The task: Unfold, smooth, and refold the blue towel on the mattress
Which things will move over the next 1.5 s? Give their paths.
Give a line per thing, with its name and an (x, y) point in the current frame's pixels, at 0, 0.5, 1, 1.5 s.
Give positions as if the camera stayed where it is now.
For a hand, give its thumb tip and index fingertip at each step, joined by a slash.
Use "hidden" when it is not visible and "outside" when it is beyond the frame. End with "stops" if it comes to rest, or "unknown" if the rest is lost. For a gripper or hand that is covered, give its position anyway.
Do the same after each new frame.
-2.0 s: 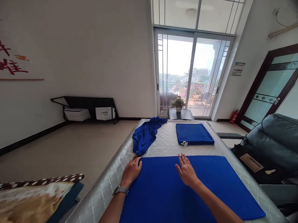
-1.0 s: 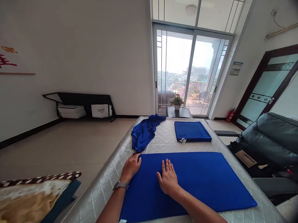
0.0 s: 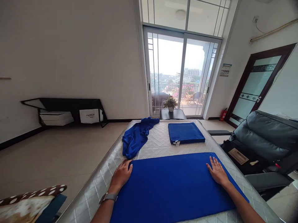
right hand: (207, 165)/(211, 158) (201, 163)/(207, 156) (122, 204)/(130, 182) (164, 190)/(170, 174)

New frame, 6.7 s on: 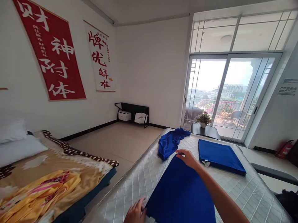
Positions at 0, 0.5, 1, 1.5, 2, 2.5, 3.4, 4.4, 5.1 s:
blue towel with white tag: (183, 193) (191, 190) (208, 195) (262, 209) (195, 201) (194, 199) outside (202, 193) (201, 198)
right hand: (177, 155)/(175, 154) (212, 152)/(208, 150) (247, 160)/(241, 157) (269, 144)/(266, 142) (188, 177)/(186, 176) outside (283, 222)/(274, 208) outside outside

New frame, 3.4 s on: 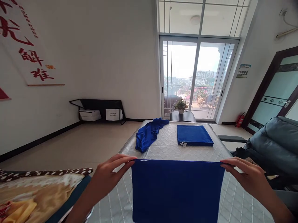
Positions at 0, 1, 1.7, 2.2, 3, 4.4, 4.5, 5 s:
blue towel with white tag: (177, 192) (176, 170) (176, 175) stops
left hand: (133, 165)/(136, 160) (151, 189)/(152, 190) (145, 194)/(146, 196) (145, 195)/(146, 196) (197, 188)/(194, 173) (159, 186)/(151, 175) (162, 183)/(153, 173) (195, 170)/(192, 160)
right hand: (224, 170)/(220, 163) (206, 193)/(203, 194) (209, 202)/(203, 201) (205, 200)/(202, 202) (194, 185)/(192, 174) (190, 165)/(192, 158) unknown

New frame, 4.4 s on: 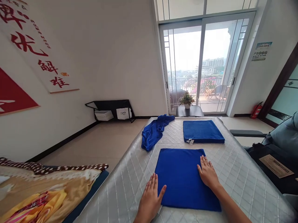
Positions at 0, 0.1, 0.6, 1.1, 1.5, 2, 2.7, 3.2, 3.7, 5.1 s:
left hand: (164, 187)/(156, 174) (167, 184)/(158, 173) (203, 171)/(200, 160) (179, 168)/(174, 157) (169, 167)/(165, 157) (166, 167)/(162, 157) (166, 165)/(159, 158) (205, 162)/(202, 154) (186, 156)/(182, 149) (170, 154)/(165, 148)

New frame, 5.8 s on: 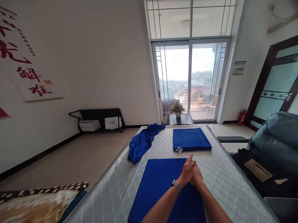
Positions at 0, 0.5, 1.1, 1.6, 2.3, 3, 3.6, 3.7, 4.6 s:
left hand: (194, 162)/(192, 154) (194, 164)/(191, 157) (187, 165)/(184, 158) (169, 165)/(167, 158) (158, 164)/(154, 158) (157, 164)/(152, 158) (154, 165)/(153, 159) (153, 165)/(153, 159) (156, 164)/(153, 158)

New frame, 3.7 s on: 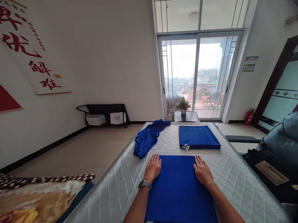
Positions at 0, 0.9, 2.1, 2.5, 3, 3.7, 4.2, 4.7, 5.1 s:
left hand: (160, 161)/(159, 155) (162, 160)/(159, 154) (163, 160)/(159, 154) (163, 160)/(158, 154) (162, 160)/(158, 154) (162, 160)/(158, 154) (163, 160)/(159, 154) (178, 164)/(174, 157) (204, 168)/(201, 159)

